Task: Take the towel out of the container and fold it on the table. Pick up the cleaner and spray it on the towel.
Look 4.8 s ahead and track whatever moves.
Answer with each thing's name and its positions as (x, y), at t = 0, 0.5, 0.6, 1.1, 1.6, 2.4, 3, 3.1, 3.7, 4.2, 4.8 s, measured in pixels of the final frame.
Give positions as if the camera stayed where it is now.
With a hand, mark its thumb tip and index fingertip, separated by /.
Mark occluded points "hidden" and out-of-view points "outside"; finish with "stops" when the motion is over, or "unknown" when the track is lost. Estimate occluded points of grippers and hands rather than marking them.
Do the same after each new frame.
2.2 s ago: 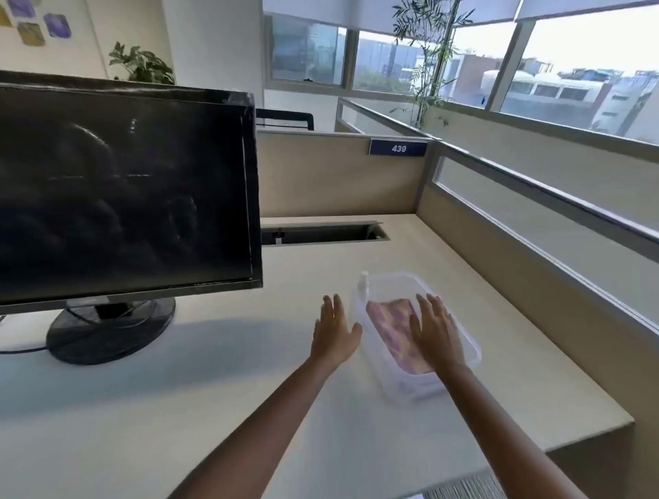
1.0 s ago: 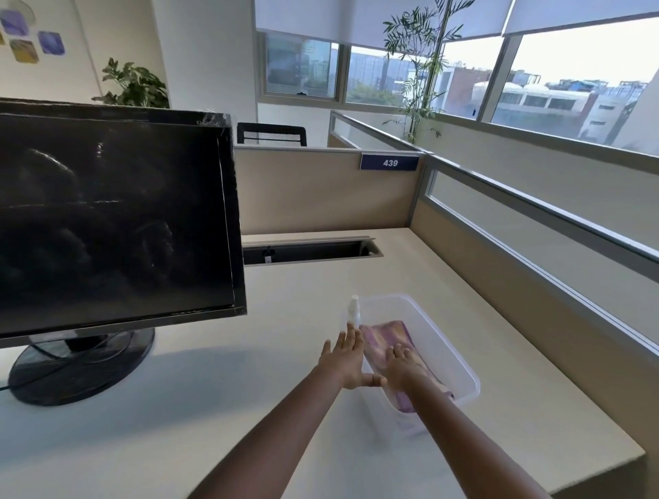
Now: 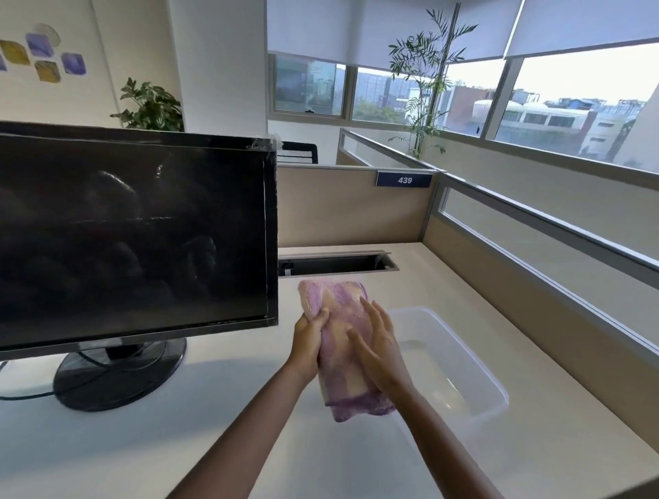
purple and beige checked towel: (343, 350) (322, 395) (324, 396) stops
small white spray bottle: (380, 329) (380, 329) (380, 329) (380, 329) (379, 323) (377, 311) (349, 334) (350, 339) (345, 370) (352, 364) (358, 395)
left hand: (328, 308)/(337, 306) (306, 375)/(283, 348) (306, 378)/(288, 345) (325, 389)/(313, 362) (376, 351)/(369, 319) (387, 333)/(372, 313) (361, 366)/(352, 345) (359, 377)/(354, 364) (296, 379)/(301, 373) (296, 381)/(300, 380) (300, 391)/(298, 384)
right hand: (346, 324)/(357, 295) (333, 370)/(338, 350) (337, 374)/(341, 351) (332, 389)/(334, 363) (376, 314)/(378, 301) (397, 284)/(386, 269) (333, 334)/(352, 297) (336, 339)/(352, 305) (339, 376)/(333, 338) (352, 373)/(347, 341) (338, 378)/(349, 350)

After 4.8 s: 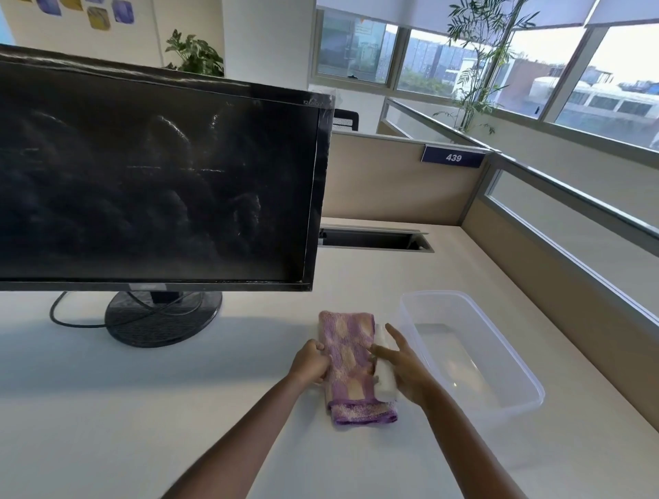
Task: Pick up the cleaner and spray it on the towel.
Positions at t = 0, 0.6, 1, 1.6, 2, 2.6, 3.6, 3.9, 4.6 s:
small white spray bottle: (384, 368) (386, 364) (382, 365) (384, 371) (377, 352) (379, 347) (378, 372) (374, 352) (385, 388)
left hand: (328, 356)/(326, 350) (328, 355)/(326, 352) (326, 355)/(326, 352) (327, 353)/(326, 352) (327, 352)/(326, 352) (326, 354)/(323, 352) (326, 355)/(319, 353) (328, 356)/(323, 356) (330, 365)/(325, 366)
right hand: (368, 350)/(379, 325) (370, 345)/(367, 325) (375, 340)/(368, 327) (370, 346)/(369, 331) (357, 358)/(370, 327) (382, 343)/(378, 324) (360, 353)/(359, 340) (363, 362)/(366, 327) (373, 389)/(375, 352)

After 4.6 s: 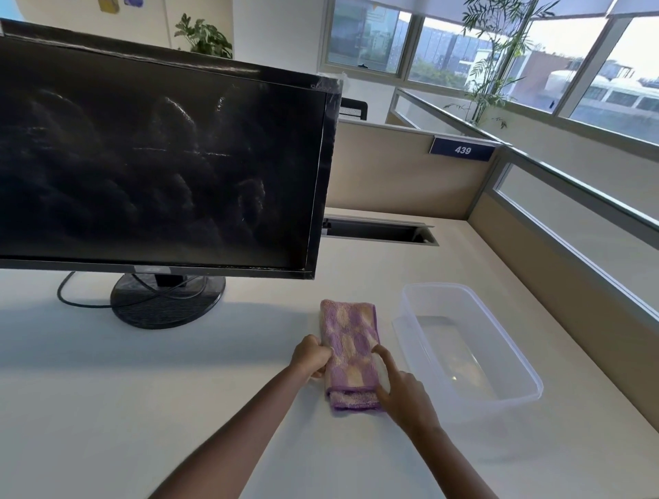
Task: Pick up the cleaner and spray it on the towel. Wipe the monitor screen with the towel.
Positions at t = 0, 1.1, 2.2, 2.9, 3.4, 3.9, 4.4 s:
purple and beige checked towel: (350, 354) (326, 362) (214, 381) (54, 338) (42, 234) outside outside
small white spray bottle: (383, 377) (398, 349) (382, 356) (382, 356) hidden hidden hidden
left hand: (329, 352)/(324, 353) (308, 337)/(304, 349) (193, 333)/(195, 344) (6, 325)/(8, 305) (9, 197)/(10, 186) outside/(7, 113) outside
right hand: (372, 377)/(375, 341) (376, 338)/(391, 333) (273, 350)/(226, 351) (101, 300)/(83, 304) (97, 221)/(78, 213) (1, 145)/(23, 84) outside

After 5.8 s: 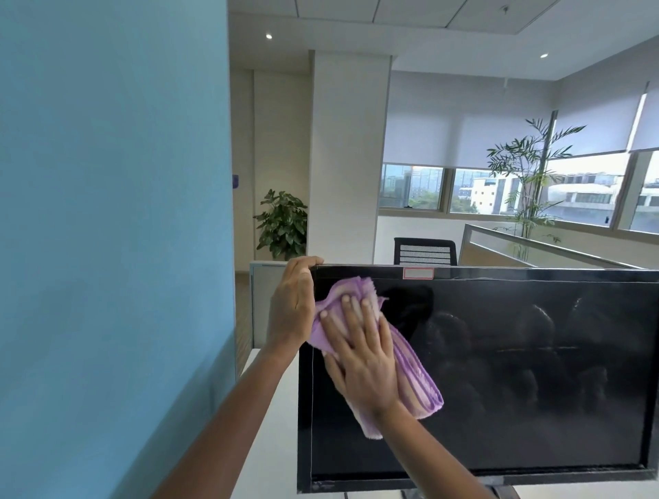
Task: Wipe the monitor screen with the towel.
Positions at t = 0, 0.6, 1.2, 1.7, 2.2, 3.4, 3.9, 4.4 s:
purple and beige checked towel: (371, 352) (406, 325) (370, 414) (381, 478) (382, 335) (395, 392) (413, 405) (413, 364)
left hand: (302, 268)/(320, 260) (304, 285)/(303, 257) (299, 317)/(300, 289) (292, 336)/(301, 313) (294, 334)/(307, 311) (349, 273)/(339, 258) (349, 277)/(341, 257) (346, 277)/(334, 260)
right hand: (328, 344)/(330, 304) (379, 304)/(380, 270) (334, 413)/(325, 378) (361, 489)/(336, 479) (356, 323)/(350, 289) (370, 400)/(349, 370) (395, 401)/(365, 383) (395, 357)/(388, 323)

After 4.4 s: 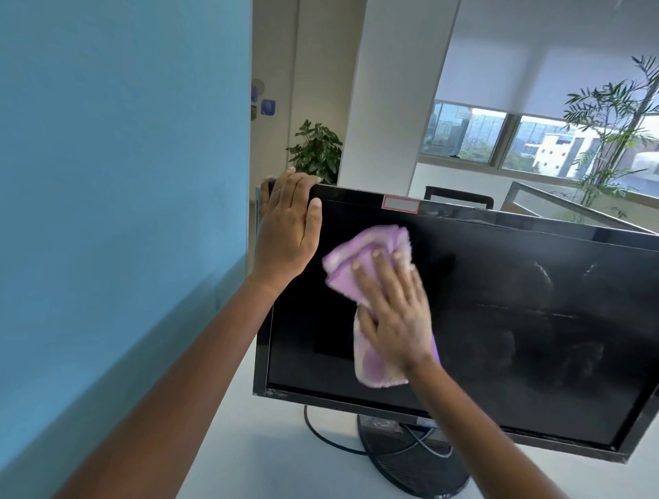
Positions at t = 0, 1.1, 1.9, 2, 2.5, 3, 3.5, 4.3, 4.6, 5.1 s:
purple and beige checked towel: (379, 303) (334, 383) (318, 311) (321, 304) (306, 270) (442, 286) (393, 271) (565, 312) (500, 295) (537, 312)
left hand: (311, 196)/(311, 180) (305, 193)/(313, 180) (286, 177)/(312, 181) (292, 173)/(319, 178) (296, 179)/(319, 181) (296, 181)/(320, 180) (307, 186)/(317, 180) (399, 209)/(380, 190) (443, 223)/(422, 198) (536, 228)/(519, 211)
right hand: (362, 293)/(360, 257) (320, 385)/(300, 361) (302, 300)/(293, 268) (321, 293)/(313, 261) (292, 254)/(312, 220) (438, 277)/(454, 239) (380, 253)/(420, 227) (557, 294)/(594, 264) (492, 271)/(539, 249) (516, 302)/(528, 259)

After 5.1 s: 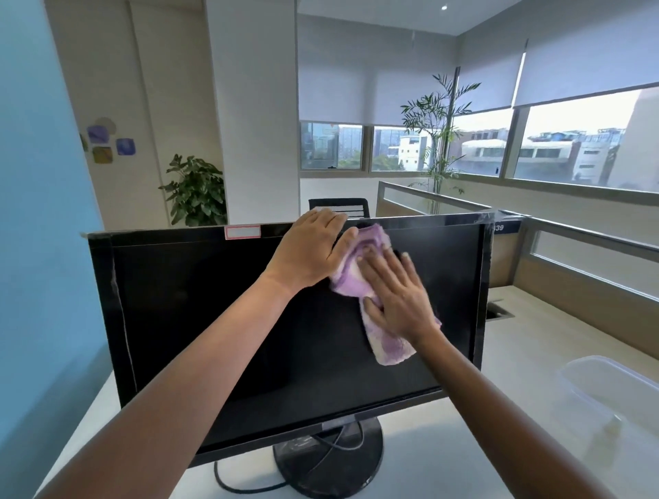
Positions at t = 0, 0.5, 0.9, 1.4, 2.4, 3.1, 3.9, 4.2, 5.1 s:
purple and beige checked towel: (381, 294) (441, 286) (427, 290) (416, 339) (412, 374) (432, 320) (380, 336) (321, 347) (279, 384)
left hand: (351, 230)/(343, 217) (351, 232)/(345, 220) (354, 244)/(347, 222) (353, 243)/(346, 219) (353, 244)/(347, 216) (354, 241)/(349, 216) (348, 236)/(350, 211) (348, 239)/(345, 214) (280, 262)/(272, 224)
right hand: (366, 291)/(363, 253) (441, 257)/(473, 250) (425, 269)/(457, 257) (438, 309)/(466, 319) (432, 347)/(458, 356) (435, 298)/(465, 289) (372, 307)/(411, 299) (281, 342)/(294, 304) (249, 378)/(274, 341)

